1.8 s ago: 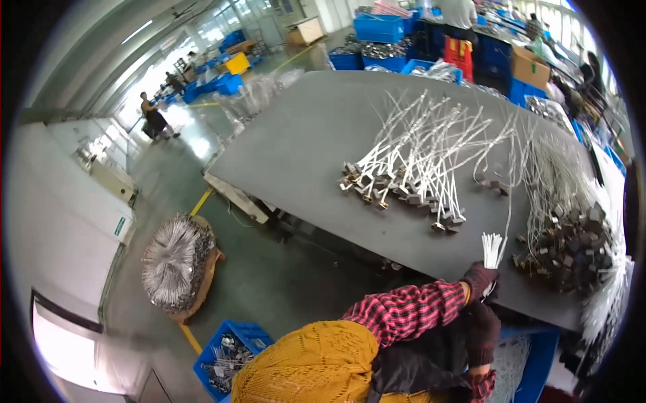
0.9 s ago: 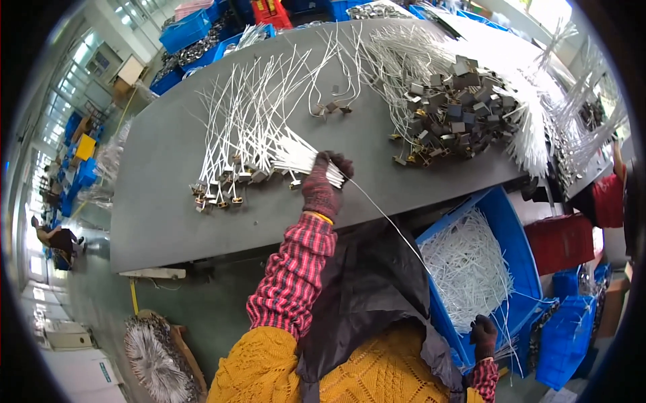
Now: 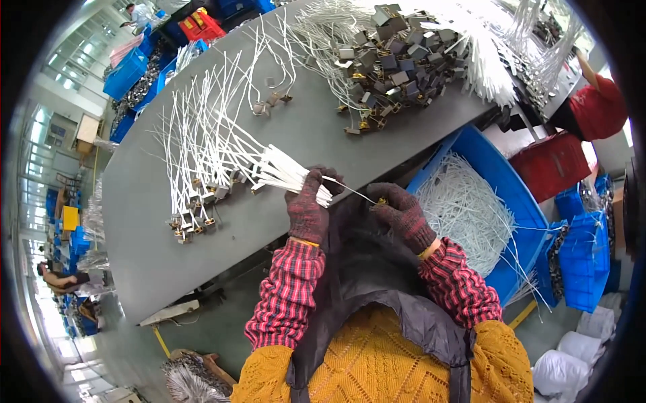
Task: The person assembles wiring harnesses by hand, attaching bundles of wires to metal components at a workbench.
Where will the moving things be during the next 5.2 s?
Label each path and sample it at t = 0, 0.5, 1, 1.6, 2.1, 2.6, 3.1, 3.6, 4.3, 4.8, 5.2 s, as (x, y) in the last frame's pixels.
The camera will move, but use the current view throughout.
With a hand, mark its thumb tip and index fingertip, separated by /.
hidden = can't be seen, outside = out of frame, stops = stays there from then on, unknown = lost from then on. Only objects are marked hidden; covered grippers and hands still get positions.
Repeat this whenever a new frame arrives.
bundle of white sleeve tubes: (291, 176) (270, 179) (232, 181) (220, 193) (293, 159) (249, 159) (265, 164) (213, 184) (250, 164) (248, 161) (228, 164)
white wire with metal block: (303, 169) (278, 172) (227, 140) (237, 128) hidden hidden hidden hidden hidden hidden hidden
white wire with metal block: (288, 52) (288, 52) (288, 52) (282, 76) (313, 161) (361, 196) (286, 162) (244, 131) stops
white wire with metal block: (252, 65) (252, 65) (252, 65) (252, 65) (252, 65) (252, 65) (252, 65) (250, 70) (270, 114) (362, 196) (355, 195)
left hand: (317, 173)/(322, 169) (295, 177)/(298, 170) (255, 178)/(262, 180) (237, 186)/(244, 180) (318, 154)/(323, 156) (261, 147)/(271, 144) (289, 158)/(298, 155) (226, 185)/(234, 183) (273, 159)/(280, 159) (265, 150)/(274, 147) (242, 149)/(250, 147)
right hand: (376, 208)/(371, 192) (366, 215)/(358, 200) (282, 178)/(281, 154) (300, 142)/(296, 130) (397, 254)/(392, 241) (484, 276)/(484, 270) (396, 212)/(397, 187) (268, 119)/(259, 110) (305, 211)/(301, 201) (476, 260)/(475, 255) (483, 269)/(484, 264)

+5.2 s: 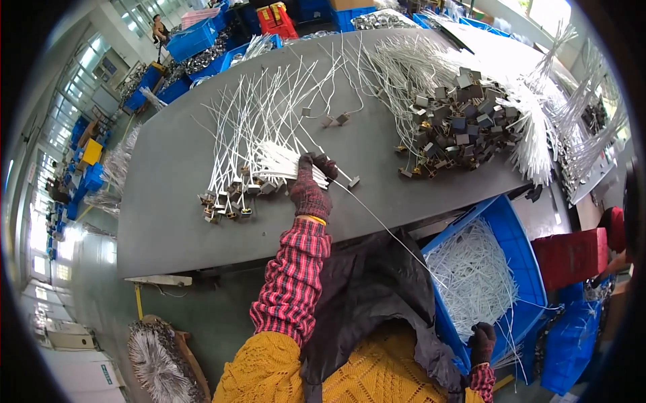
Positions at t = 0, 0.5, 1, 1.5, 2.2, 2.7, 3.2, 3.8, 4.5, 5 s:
bundle of white sleeve tubes: (286, 163) (277, 168) (256, 164) (307, 177) (250, 190) (333, 171) (352, 165) (346, 164) (308, 153) (338, 169)
white wire with metal block: (389, 231) (375, 231) (377, 231) (326, 180) (304, 137) hidden hidden hidden hidden hidden
white wire with metal block: (328, 81) (328, 81) (328, 81) (328, 81) (315, 75) (341, 105) (375, 127) (382, 197) (397, 233) (378, 211)
left hand: (304, 155)/(312, 156) (293, 160)/(301, 159) (272, 156)/(281, 155) (327, 176)/(337, 178) (269, 188)/(276, 186) (348, 169)/(363, 175) (372, 174)/(379, 177) (372, 167)/(373, 171) (324, 147)/(335, 150) (350, 170)/(362, 172)
right hand: (479, 330)/(480, 325) (465, 304)/(465, 300) (483, 314)/(484, 309) (395, 240)/(400, 217) (302, 120)/(301, 106) (376, 159)/(381, 146) (412, 213)/(420, 194) (405, 279)/(406, 270) (478, 337)/(475, 333) (454, 302)/(450, 297)

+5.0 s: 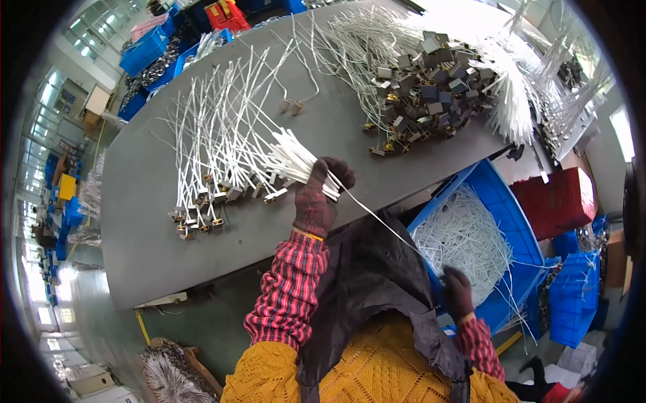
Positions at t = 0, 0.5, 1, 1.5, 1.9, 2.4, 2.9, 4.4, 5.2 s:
bundle of white sleeve tubes: (301, 162) (251, 148) (237, 175) (354, 168) (322, 165) (280, 154) (301, 161) (313, 173) (290, 161)
white wire with metal block: (353, 198) (270, 135) (270, 135) (270, 135) hidden hidden hidden hidden hidden
white wire with metal block: (308, 71) (308, 71) (303, 75) (345, 114) (357, 189) (382, 213) (273, 123) hidden hidden
white wire with metal block: (278, 71) (278, 71) (278, 71) (278, 71) (278, 71) (278, 71) (278, 71) (379, 209) (363, 202)
left hand: (315, 162)/(328, 161) (270, 157)/(274, 164) (255, 175)/(266, 171) (380, 203)/(379, 193) (348, 169)/(356, 173) (299, 146)/(309, 146) (323, 165)/(332, 170) (336, 171)/(342, 172) (307, 158)/(317, 157)
right hand: (449, 277)/(444, 272) (301, 143)/(312, 128) (311, 123)/(310, 119) (371, 224)/(364, 214) (435, 274)/(435, 265) (480, 303)/(480, 298) (337, 186)/(337, 163) (458, 283)/(457, 276) (467, 288)/(467, 282)

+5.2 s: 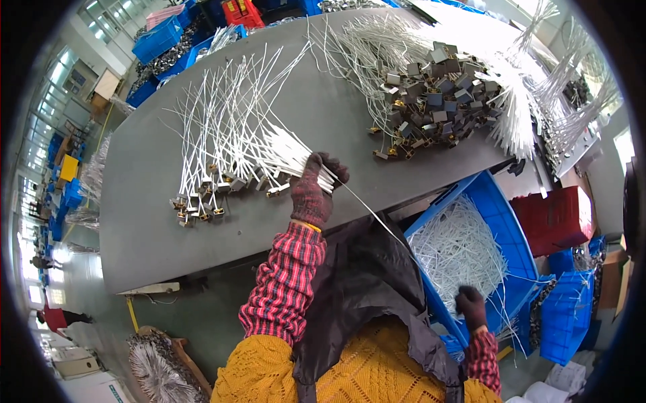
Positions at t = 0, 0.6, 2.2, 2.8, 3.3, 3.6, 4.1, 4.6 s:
bundle of white sleeve tubes: (296, 157) (243, 150) (304, 157) (309, 160) (238, 171) (241, 168) (270, 188) (291, 197)
white wire with metal block: (363, 204) (284, 129) hidden hidden hidden hidden hidden hidden
white wire with metal block: (363, 96) (362, 97) (394, 224) (291, 139) (284, 130) stops
white wire with metal block: hidden hidden hidden hidden (321, 45) (319, 60) (333, 126) (335, 137)
white wire with metal block: hidden hidden hidden hidden (310, 48) (309, 53) (335, 92) (341, 96)
left hand: (312, 155)/(322, 156) (262, 161)/(262, 167) (323, 150)/(333, 153) (331, 168)/(338, 172) (253, 173)/(262, 168) (262, 168)/(272, 164) (291, 184)/(297, 180) (311, 202)/(316, 197)
right hand: (460, 296)/(460, 291) (375, 160)/(375, 144) (478, 327)/(481, 322) (351, 195)/(351, 175) (347, 72)/(338, 66) (362, 78)/(349, 78) (406, 118)/(395, 95) (381, 222)/(384, 201)

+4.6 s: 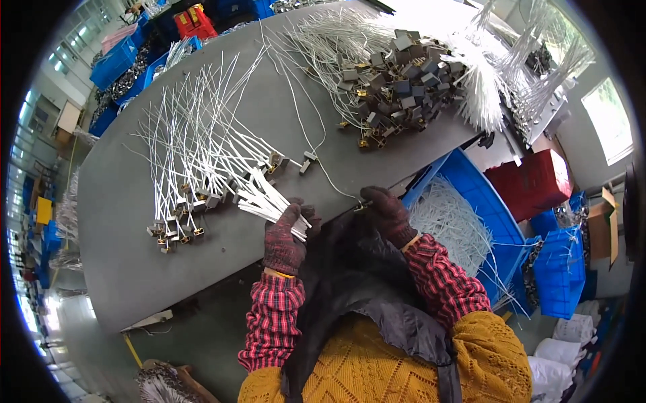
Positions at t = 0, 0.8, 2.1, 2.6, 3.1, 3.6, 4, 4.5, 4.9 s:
bundle of white sleeve tubes: (271, 204) (303, 184) (270, 159) (225, 170) (224, 172) (260, 148) (218, 171) (289, 167) (274, 154)
white wire with metal block: (305, 136) (314, 137) (366, 208) (344, 203) (339, 207) (245, 126) (248, 136) hidden hidden
white wire with metal block: (308, 96) (308, 96) (308, 96) (308, 96) (308, 96) (308, 96) (290, 97) (336, 185) (377, 213)
left hand: (292, 206)/(296, 200) (333, 178)/(339, 182) (290, 149)/(299, 149) (240, 157)/(248, 154) (241, 159)/(252, 155) (282, 161)/(286, 168) (248, 169)/(258, 173) (320, 161)/(324, 166) (290, 148)/(301, 146)
right hand: (363, 214)/(363, 193) (366, 224)/(371, 211) (463, 302)/(460, 302) (457, 286)/(455, 284) (456, 282)/(452, 283) (299, 168)/(297, 153) (330, 163)/(327, 153) (394, 254)/(390, 249) (469, 294)/(467, 291)

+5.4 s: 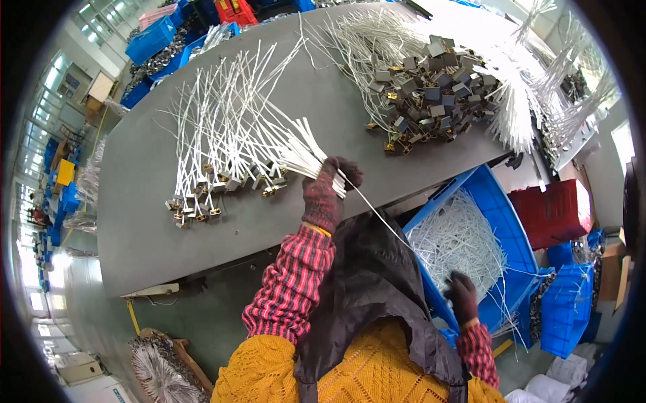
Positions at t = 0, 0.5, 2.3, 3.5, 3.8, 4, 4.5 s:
bundle of white sleeve tubes: (308, 156) (269, 138) (255, 167) (271, 163) (277, 175) (233, 143) (298, 171)
white wire with metal block: (358, 193) (279, 126) hidden hidden hidden hidden hidden
white wire with metal block: hidden hidden (290, 106) (347, 199) (257, 141) (282, 129) hidden
white wire with metal block: hidden hidden (316, 81) (316, 81) (316, 81) (330, 81) (310, 110)
left hand: (328, 157)/(341, 161) (281, 153)/(277, 161) (277, 158)/(287, 163) (287, 158)/(303, 160) (300, 179)/(302, 176) (245, 156)/(246, 163) (314, 166)/(323, 169)
right hand: (454, 281)/(452, 273) (307, 122)/(313, 117) (311, 212)/(306, 198) (436, 274)/(437, 259) (311, 183)/(318, 163) (315, 144)/(321, 127) (346, 192)/(339, 184)

